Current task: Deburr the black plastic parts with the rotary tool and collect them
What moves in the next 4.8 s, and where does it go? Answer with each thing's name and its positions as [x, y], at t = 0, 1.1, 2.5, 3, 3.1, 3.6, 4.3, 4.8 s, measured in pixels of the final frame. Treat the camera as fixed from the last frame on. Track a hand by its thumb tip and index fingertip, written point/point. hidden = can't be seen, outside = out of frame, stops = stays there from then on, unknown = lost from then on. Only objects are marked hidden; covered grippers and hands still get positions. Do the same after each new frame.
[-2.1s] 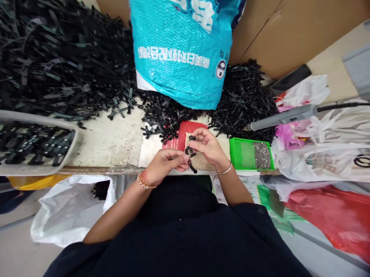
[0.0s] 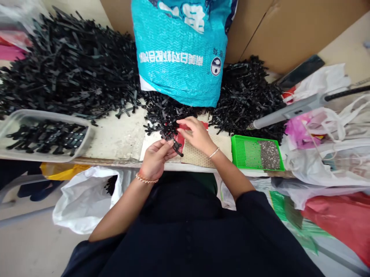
black plastic cross-shaped part: [176, 146] [205, 143] [197, 143] [202, 146] [207, 147] [225, 148] stops
gray corded rotary tool: [288, 112] [288, 112] [288, 112] [288, 112] [288, 112] [300, 123] [289, 155] [287, 155]
left hand: [176, 141]/[167, 146] [210, 143]/[203, 144] [202, 140]/[193, 142] [209, 143]/[199, 146] [213, 144]/[204, 146] [231, 148]/[225, 147] stops
right hand: [180, 130]/[176, 124] [224, 121]/[222, 115] [198, 124]/[196, 124] [239, 146]/[248, 134] [281, 145]/[312, 136] [281, 126]/[279, 118] [278, 148]/[270, 147] [275, 148]/[269, 146]

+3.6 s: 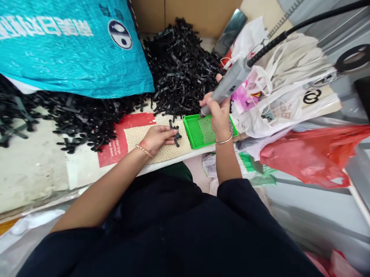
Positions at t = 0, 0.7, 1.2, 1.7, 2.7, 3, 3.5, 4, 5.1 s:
gray corded rotary tool: [227, 85] [232, 120] [232, 120] [233, 119] [235, 114] [236, 95] stops
right hand: [208, 94]/[209, 86] [218, 118]/[216, 118] [217, 119]/[215, 118] [216, 119]/[215, 118] [213, 120]/[215, 108] [202, 128]/[200, 119] [195, 135]/[192, 135] [203, 138]/[200, 132] [197, 141]/[193, 137]

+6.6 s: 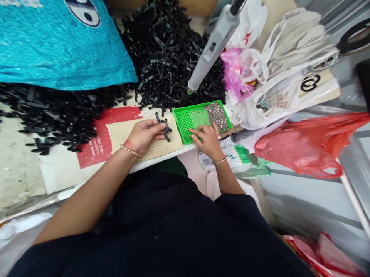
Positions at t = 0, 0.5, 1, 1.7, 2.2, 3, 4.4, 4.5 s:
gray corded rotary tool: [213, 48] [213, 48] [213, 48] [210, 102] [210, 103] [206, 104] [197, 90] [197, 89]
right hand: [192, 135]/[190, 131] [194, 136]/[191, 132] [203, 128]/[203, 114] [193, 101]/[192, 98] [194, 102]/[194, 101] [190, 105]/[188, 100] [180, 83]/[177, 86] [179, 84]/[177, 86]

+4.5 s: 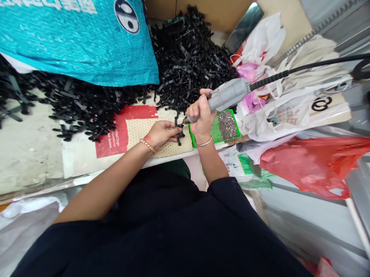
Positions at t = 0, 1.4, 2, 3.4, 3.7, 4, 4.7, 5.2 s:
gray corded rotary tool: [221, 99] [236, 117] [232, 117] [220, 106] [221, 106] [219, 108] [220, 109] [221, 109]
right hand: [203, 92]/[198, 92] [222, 113]/[221, 112] [219, 114]/[219, 113] [202, 103]/[198, 102] [203, 102]/[201, 102] [201, 103]/[199, 104] [200, 105]/[199, 105] [201, 106]/[200, 105]

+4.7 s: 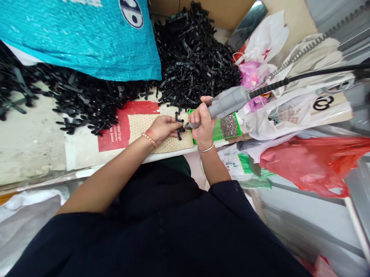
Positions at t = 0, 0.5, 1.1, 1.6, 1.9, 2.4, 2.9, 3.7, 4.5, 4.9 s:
gray corded rotary tool: [221, 105] [223, 105] [238, 92] [238, 92] [238, 92] [238, 92] [238, 92] [232, 104] [230, 108] [225, 107]
right hand: [202, 100]/[201, 101] [203, 101]/[202, 101] [201, 121]/[203, 108] [200, 127]/[196, 124] [209, 132]/[202, 128] [202, 133]/[199, 127] [202, 135]/[199, 129] [217, 104]/[215, 95] [217, 106]/[213, 106] [212, 107]/[211, 106]

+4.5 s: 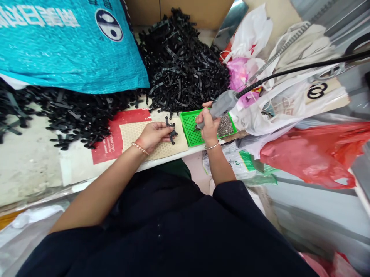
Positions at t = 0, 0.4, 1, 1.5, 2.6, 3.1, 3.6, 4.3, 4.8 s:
gray corded rotary tool: [219, 107] [213, 107] [223, 107] [211, 107] [208, 113] [206, 114] [194, 110] [230, 116] [229, 117]
right hand: [204, 107]/[202, 107] [199, 108]/[200, 107] [211, 104]/[207, 101] [197, 103]/[190, 104] [191, 110]/[189, 116] [188, 112]/[187, 115] [174, 121]/[173, 116] [215, 116]/[213, 114] [215, 117]/[214, 115]

